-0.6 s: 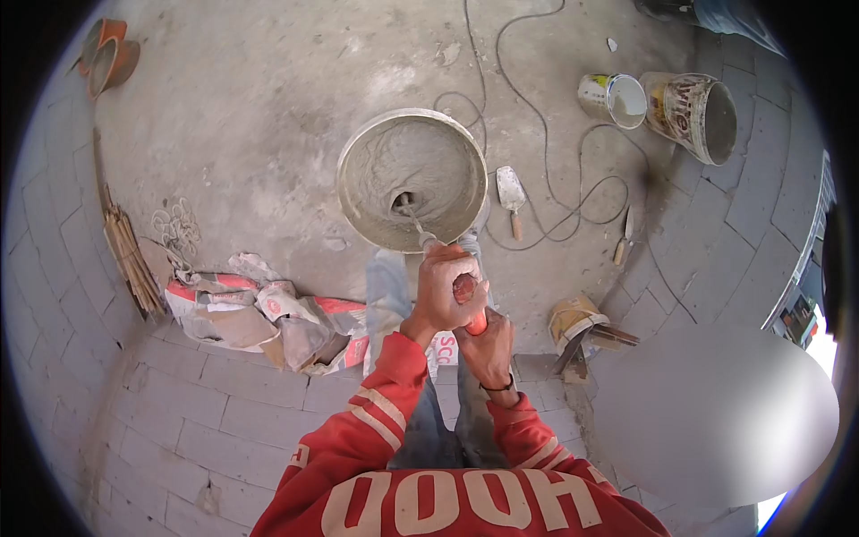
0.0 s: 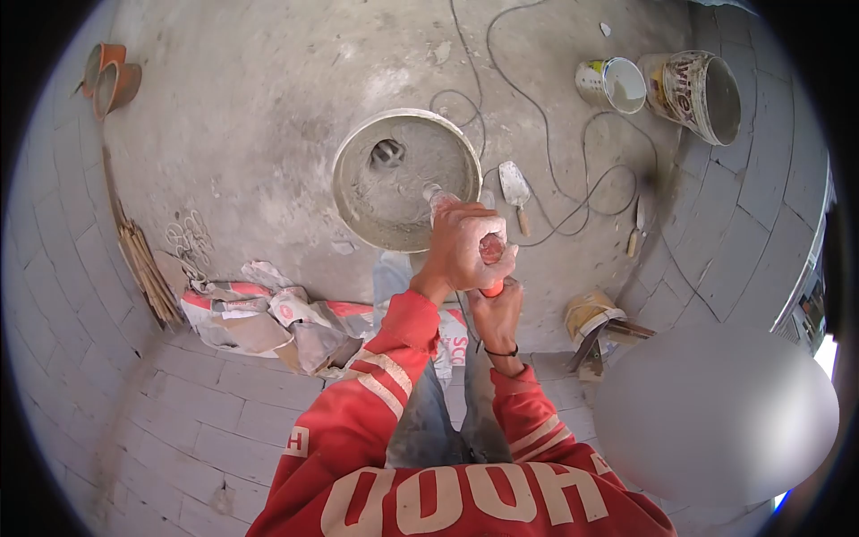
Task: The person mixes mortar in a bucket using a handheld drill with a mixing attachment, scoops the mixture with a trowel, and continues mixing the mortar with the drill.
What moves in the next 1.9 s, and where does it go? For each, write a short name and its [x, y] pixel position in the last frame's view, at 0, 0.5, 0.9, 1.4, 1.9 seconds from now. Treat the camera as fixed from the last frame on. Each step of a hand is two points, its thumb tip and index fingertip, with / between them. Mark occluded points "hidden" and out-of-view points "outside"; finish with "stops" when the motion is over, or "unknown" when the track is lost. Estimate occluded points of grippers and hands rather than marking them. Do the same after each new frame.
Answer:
red drill with mixing paddle: [472, 242] [495, 270] [472, 274] [415, 265] [411, 293]
left hand: [511, 251]/[490, 248] [527, 292]/[512, 282] [498, 300]/[488, 293] [437, 277]/[431, 272] [397, 257]/[422, 260]
right hand: [469, 282]/[479, 280] [481, 305]/[490, 297] [461, 319]/[471, 311] [416, 308]/[428, 300] [418, 339]/[434, 317]

